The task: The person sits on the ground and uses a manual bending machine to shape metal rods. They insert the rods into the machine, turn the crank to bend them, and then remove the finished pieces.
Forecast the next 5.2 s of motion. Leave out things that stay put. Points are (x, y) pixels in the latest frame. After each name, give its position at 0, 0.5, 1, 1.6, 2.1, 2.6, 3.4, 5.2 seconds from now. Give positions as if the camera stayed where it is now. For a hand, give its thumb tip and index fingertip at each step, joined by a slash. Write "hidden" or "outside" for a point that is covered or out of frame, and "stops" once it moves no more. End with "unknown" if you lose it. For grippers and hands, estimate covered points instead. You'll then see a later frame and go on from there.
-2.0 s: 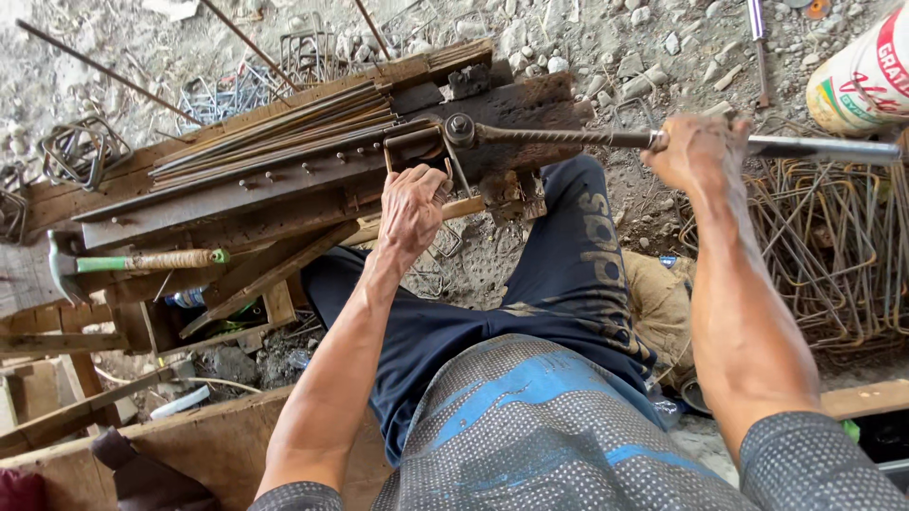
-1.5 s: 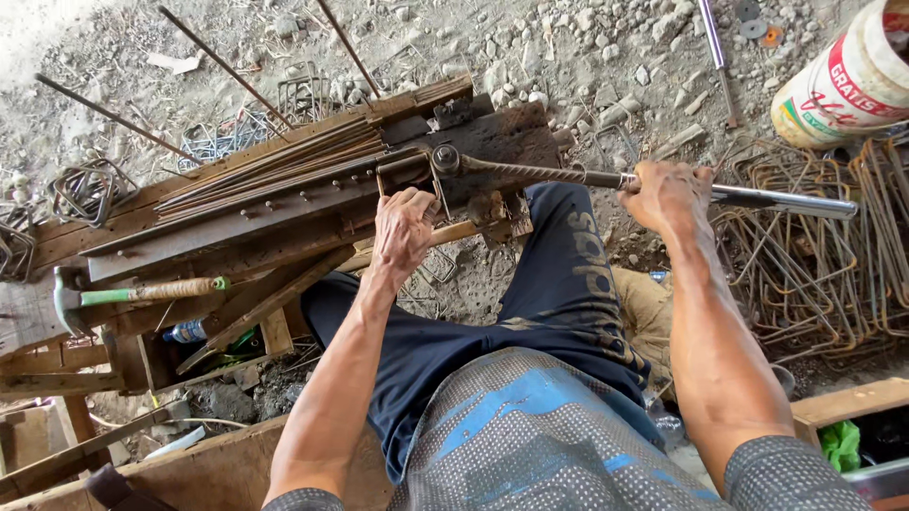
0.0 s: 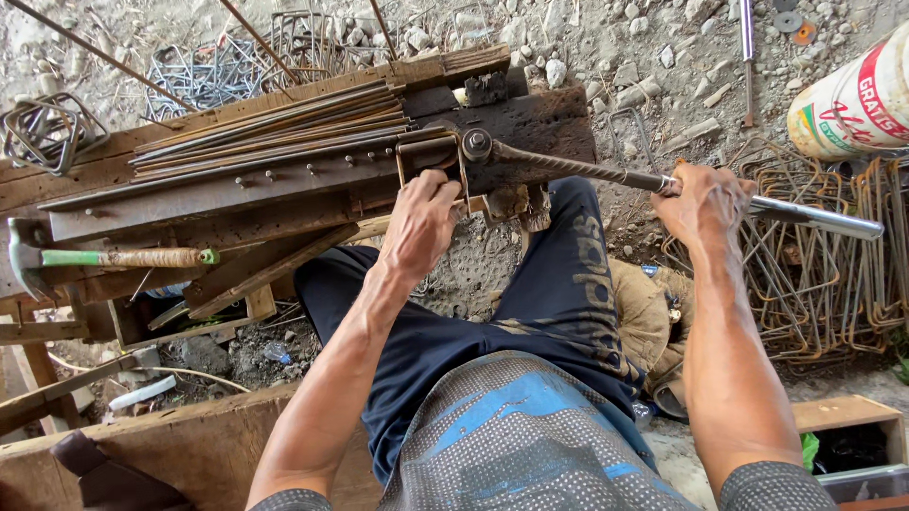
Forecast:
long steel bending lever: (673, 187) (677, 174) (681, 175) (678, 175) (677, 172) (677, 166) (672, 102) (648, 48)
square bent rebar stirrup: (432, 170) (431, 167) (436, 162) (434, 163) (415, 90) (429, 168) stops
left hand: (453, 206)/(456, 193) (434, 215)/(407, 151) (471, 200)/(438, 124) (439, 204)/(425, 158) (378, 96)/(393, 106) (457, 201)/(455, 176) (461, 197)/(453, 160) (464, 194)/(462, 160)
right hand: (651, 201)/(678, 198) (653, 185)/(675, 177) (655, 181)/(675, 174) (652, 184)/(675, 177) (650, 175)/(679, 179) (651, 169)/(674, 167) (655, 110)/(674, 109) (614, 36)/(653, 61)

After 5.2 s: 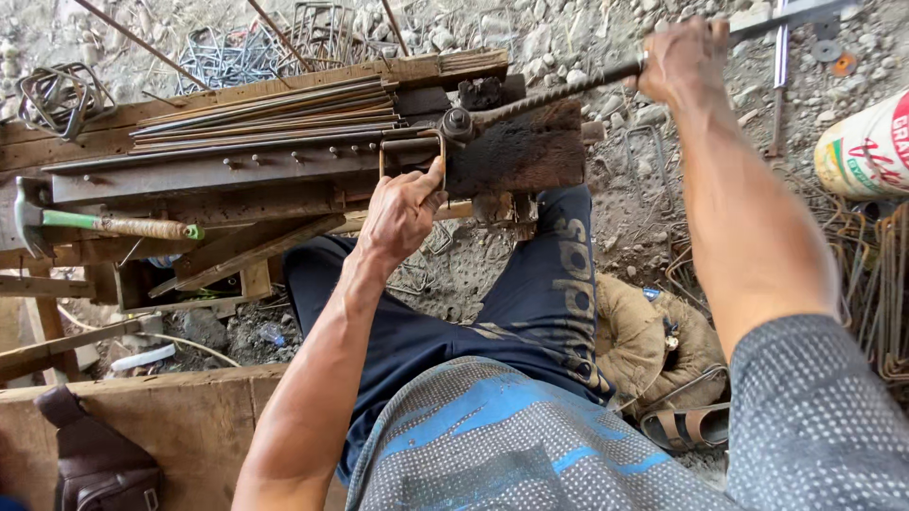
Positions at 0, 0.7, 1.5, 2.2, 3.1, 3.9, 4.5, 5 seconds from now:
long steel bending lever: (650, 64) (672, 196) (636, 274) (659, 232) (670, 204) (669, 200) (672, 190) (655, 231)
square bent rebar stirrup: (412, 165) (418, 169) (415, 163) (413, 158) (399, 129) (400, 139) (415, 166) (409, 164)
left hand: (445, 193)/(445, 159) (446, 185)/(450, 156) (449, 181)/(450, 154) (452, 175)/(445, 164) (355, 105)/(358, 102) (372, 146)/(374, 136) (394, 200)/(397, 196) (391, 200)/(395, 197)
right hand: (617, 49)/(655, 77) (646, 192)/(671, 208) (625, 280)/(637, 291) (651, 231)/(661, 245) (645, 194)/(671, 216) (651, 196)/(669, 209) (650, 197)/(674, 201) (648, 235)/(660, 250)

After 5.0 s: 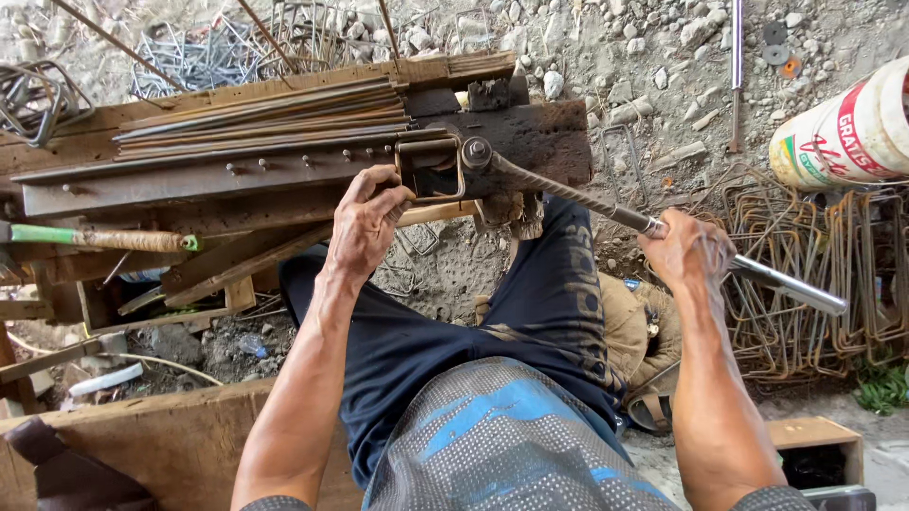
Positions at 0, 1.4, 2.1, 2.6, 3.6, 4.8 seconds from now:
long steel bending lever: (656, 229) (636, 206) (629, 200) (646, 203) (662, 224) (659, 41)
square bent rebar stirrup: (429, 168) (215, 140) (142, 101) (145, 88) stops
left hand: (408, 204)/(413, 201) (246, 159)/(237, 148) (147, 124)/(146, 114) (248, 113)/(228, 83) (261, 114)/(266, 111) (401, 174)/(403, 171)
right hand: (650, 232)/(662, 246) (640, 201)/(671, 225) (641, 206)/(670, 223) (643, 195)/(664, 218) (642, 215)/(664, 216) (585, 204)/(583, 180)

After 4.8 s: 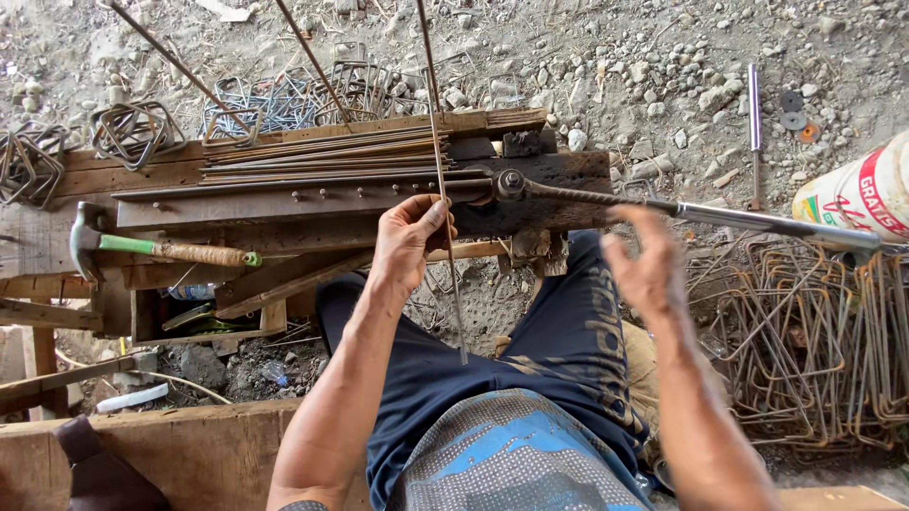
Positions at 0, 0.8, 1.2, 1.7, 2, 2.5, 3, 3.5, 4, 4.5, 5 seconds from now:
thin steel rod: (442, 182) (672, 241) (599, 190) (568, 208) (561, 212) (548, 207) (410, 244) (381, 200) (360, 183) stops
left hand: (445, 203)/(446, 202) (502, 260)/(508, 251) (492, 276)/(498, 268) (554, 312)/(557, 318) (548, 311)/(547, 321) (532, 315)/(533, 322) (445, 265)/(448, 245) (376, 202)/(378, 200) (368, 183)/(368, 178) (380, 186)/(370, 177) (379, 183)/(368, 176)
right hand: (610, 238)/(609, 216) (666, 289)/(658, 294) (621, 247)/(613, 261) (558, 249)/(547, 250) (556, 246)/(538, 248) (534, 266)/(535, 254) (520, 284)/(506, 277) (520, 191)/(524, 191) (506, 176)/(508, 176) (517, 171)/(518, 172) (501, 179)/(506, 177)

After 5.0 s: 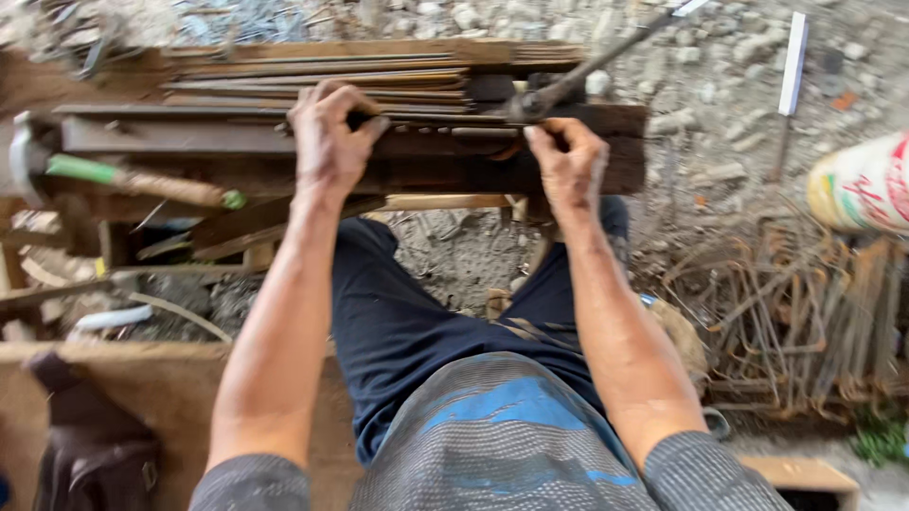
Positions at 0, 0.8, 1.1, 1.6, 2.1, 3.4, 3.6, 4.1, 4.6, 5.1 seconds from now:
long steel bending lever: (659, 23) (659, 23) (659, 23) (659, 23) (659, 23) (697, 37) (720, 77) (725, 240) (706, 269) (714, 256)
thin steel rod: (372, 121) (356, 120) (362, 129) (371, 128) (378, 122) (387, 117) (388, 121) (411, 124) (410, 108) (416, 118)
left hand: (387, 122)/(375, 113) (390, 124)/(367, 105) (281, 125)/(207, 118) (274, 131)/(226, 121) (278, 129)/(227, 116) (380, 125)/(372, 108) stops
right hand: (530, 131)/(536, 129) (536, 132)/(545, 129) (536, 132)/(544, 128) (536, 132)/(543, 134) (540, 131)/(548, 132) (685, 49)/(704, 36) (711, 91)/(718, 73) (684, 235)/(735, 240) (677, 268)/(695, 279) (684, 251)/(691, 259)

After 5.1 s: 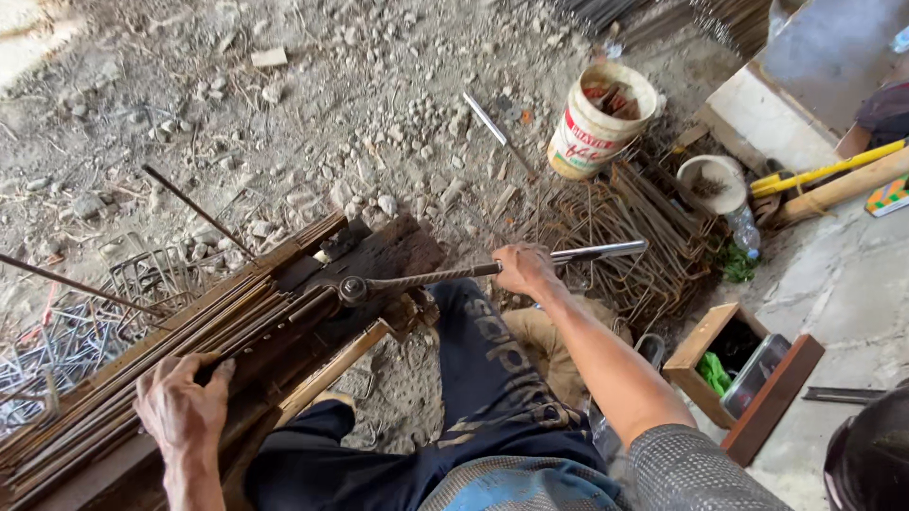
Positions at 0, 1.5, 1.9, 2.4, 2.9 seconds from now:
long steel bending lever: (500, 267) (482, 224) (376, 187) stops
thin steel rod: (250, 338) (261, 354) (338, 302) (421, 247) (373, 250)
left hand: (229, 367)/(213, 359) (249, 405)/(263, 394) (357, 357)/(368, 337) (391, 353)/(392, 337) (293, 380)/(291, 362)
right hand: (494, 274)/(502, 275) (471, 238)/(464, 214) (407, 351)/(394, 340) (467, 269)/(460, 266) (451, 250)/(448, 247)

